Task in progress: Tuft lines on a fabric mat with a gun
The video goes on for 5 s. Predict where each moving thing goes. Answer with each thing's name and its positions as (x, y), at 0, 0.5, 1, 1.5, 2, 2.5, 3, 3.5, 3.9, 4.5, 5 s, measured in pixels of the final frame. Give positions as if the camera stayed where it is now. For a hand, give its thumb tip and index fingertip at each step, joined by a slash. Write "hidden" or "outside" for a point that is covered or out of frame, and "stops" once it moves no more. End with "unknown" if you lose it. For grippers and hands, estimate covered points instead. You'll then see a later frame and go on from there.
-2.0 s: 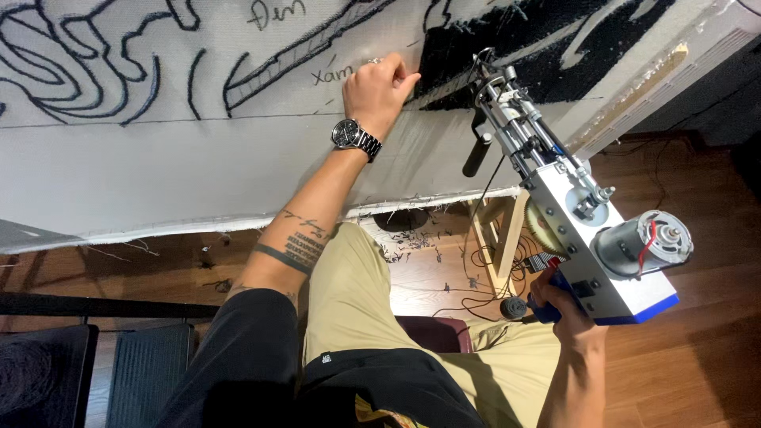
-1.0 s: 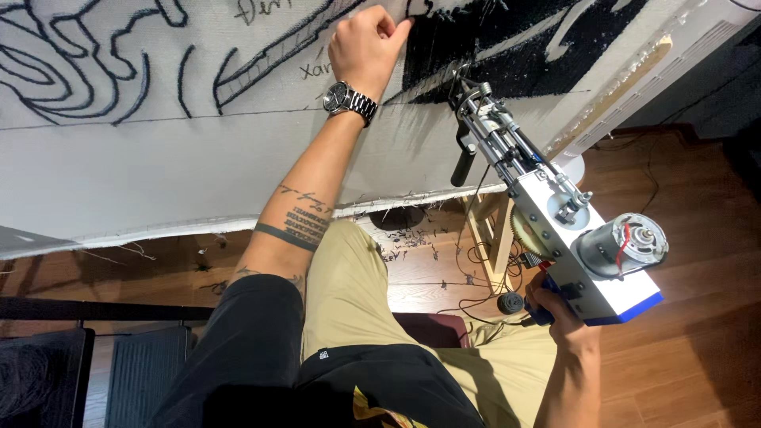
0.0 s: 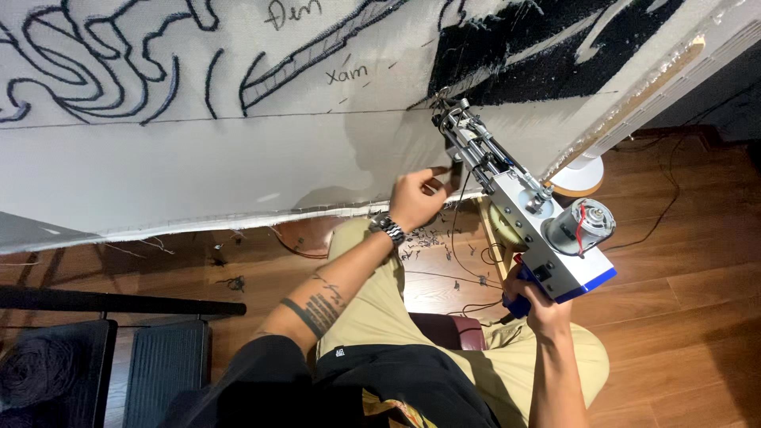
white and blue tufting gun: (526, 209) (529, 211) (530, 210) (532, 207) (528, 208) (494, 216) (476, 217) (470, 210) (459, 198) (458, 179) (452, 181)
left hand: (454, 185)/(448, 175) (481, 184)/(468, 171) (468, 198)/(474, 186) (470, 214)/(479, 207) (454, 198)/(439, 175) (423, 172)/(404, 187) (413, 165)/(391, 184) (410, 159)/(388, 178) (406, 143)/(381, 159) (401, 129)/(375, 137) (400, 123)/(376, 113)
right hand: (505, 281)/(509, 298) (507, 284)/(510, 302) (510, 284)/(512, 303) (511, 283)/(511, 302) (504, 287)/(506, 302) (472, 286)/(474, 293) (455, 276)/(462, 283) (449, 276)/(457, 273) (442, 263)/(448, 266) (443, 245)/(449, 247) (445, 241)/(451, 237)

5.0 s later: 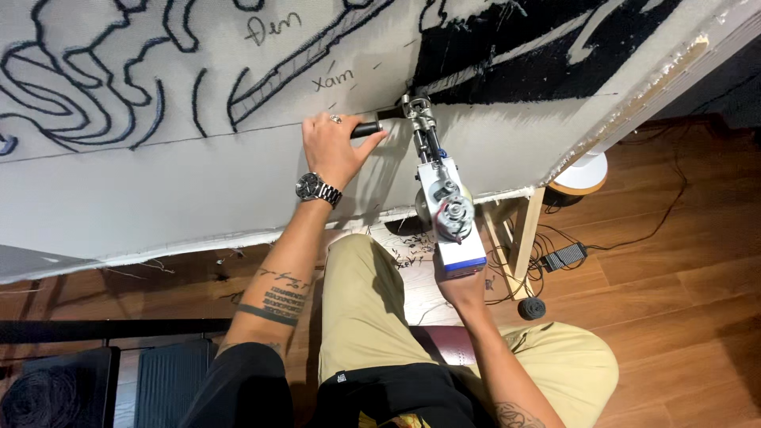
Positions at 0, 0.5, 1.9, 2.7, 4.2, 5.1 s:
white and blue tufting gun: (442, 190) (438, 192) (439, 186) (441, 177) (450, 154) (455, 150)
left hand: (386, 134)/(361, 125) (382, 128)/(359, 115) (380, 125)/(358, 115) (380, 115)/(355, 104) (382, 85)/(355, 74) (383, 75)/(354, 65)
right hand: (439, 251)/(444, 247) (424, 252)/(429, 246) (419, 247)/(426, 244) (421, 244)/(427, 243) (435, 237)/(440, 218) (438, 227)/(442, 218)

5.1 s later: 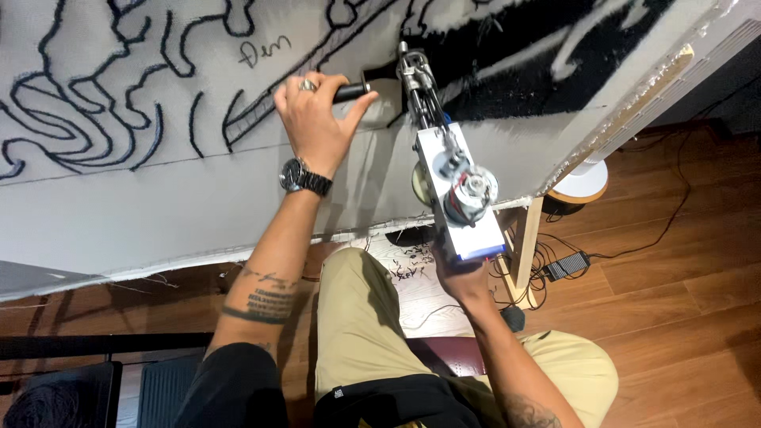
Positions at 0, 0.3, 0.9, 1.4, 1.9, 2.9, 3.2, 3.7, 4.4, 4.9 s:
white and blue tufting gun: (448, 164) (467, 210) (511, 238) (528, 245) (533, 254) (475, 253) (451, 250) (450, 248) (445, 228) (425, 214)
left hand: (376, 94)/(348, 84) (393, 149)/(370, 147) (462, 202)/(458, 214) (472, 210)/(455, 222) (458, 234)/(462, 235) (402, 193)/(379, 215) (386, 192)/(367, 213) (383, 190)/(366, 209) (380, 174)/(364, 189) (371, 159)/(363, 145)
right hand: (434, 239)/(438, 230) (450, 266)/(462, 277) (491, 315)/(496, 308) (510, 323)/(510, 317) (524, 337)/(523, 315) (460, 326)/(461, 314) (441, 320)/(443, 315) (438, 316)/(442, 309) (428, 295)/(435, 290) (427, 277)/(430, 272)

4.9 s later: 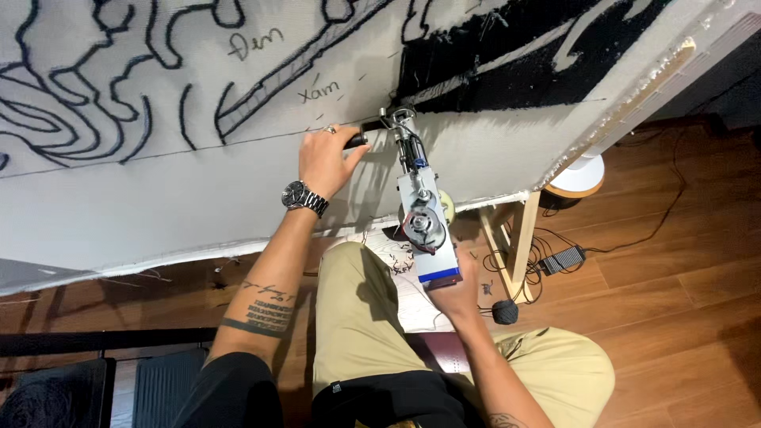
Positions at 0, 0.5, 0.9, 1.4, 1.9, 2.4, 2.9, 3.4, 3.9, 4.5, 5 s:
white and blue tufting gun: (422, 202) (430, 200) (432, 197) (431, 190) (434, 183) (436, 173) (439, 162) (443, 154) (452, 160) (500, 223) (527, 239)
left hand: (367, 146)/(359, 132) (368, 146)/(362, 132) (368, 143)/(361, 129) (365, 137)/(359, 123) (365, 130)/(357, 115) (365, 119)/(357, 104) (363, 109)/(355, 92) (366, 100)/(354, 82) (369, 103)/(357, 84) (435, 191)/(441, 191) (465, 203)/(478, 211)
right hand: (423, 266)/(427, 261) (424, 263)/(425, 259) (421, 262)/(426, 259) (420, 257)/(425, 252) (420, 253)/(425, 247) (417, 250)/(426, 248) (423, 241)/(429, 239) (430, 230)/(434, 224) (426, 233)/(435, 230) (484, 304)/(488, 316) (509, 323)/(513, 325)

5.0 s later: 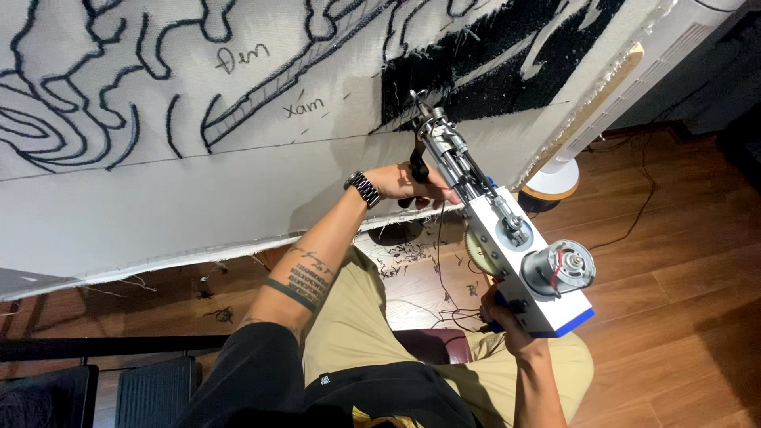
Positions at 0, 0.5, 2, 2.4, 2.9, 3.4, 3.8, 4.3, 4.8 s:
white and blue tufting gun: (502, 228) (480, 229) (427, 235) (419, 220) (434, 192) (417, 196) (417, 192) (415, 183) (417, 173)
left hand: (444, 196)/(456, 204) (423, 212)/(424, 216) (364, 182)/(349, 199) (361, 167)/(345, 183) (357, 151)/(347, 139) (351, 149)/(345, 135) (352, 144)/(345, 131) (350, 133)/(341, 121) (348, 124)/(339, 110)
right hand: (488, 308)/(491, 310) (474, 304)/(477, 308) (419, 306)/(420, 293) (412, 293)/(414, 285) (420, 245)/(420, 262) (410, 257)/(418, 245) (408, 254)/(410, 250) (409, 249)/(414, 250) (413, 243)/(415, 243)

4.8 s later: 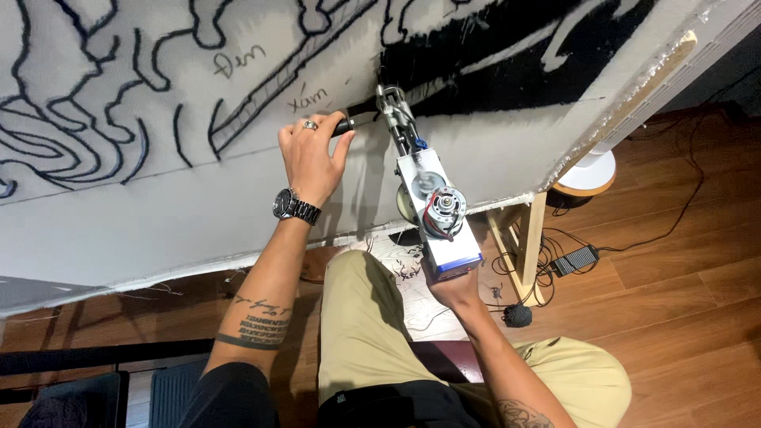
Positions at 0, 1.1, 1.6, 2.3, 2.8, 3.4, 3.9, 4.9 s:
white and blue tufting gun: (426, 183) (436, 166) (482, 231) (522, 248) (507, 259) (493, 257) (478, 250) (437, 245)
left hand: (352, 134)/(342, 119) (352, 113)/(338, 97) (427, 188)/(433, 190) (459, 213)/(453, 214) (443, 236)/(438, 232) (418, 239)/(419, 233) (414, 223)/(398, 225) (387, 196)/(349, 205)
right hand: (423, 257)/(425, 257) (432, 255)/(438, 242) (473, 311)/(476, 313) (511, 333)/(513, 317) (500, 341)/(504, 350) (489, 338)/(493, 347) (481, 334)/(475, 310) (442, 320)/(440, 302)

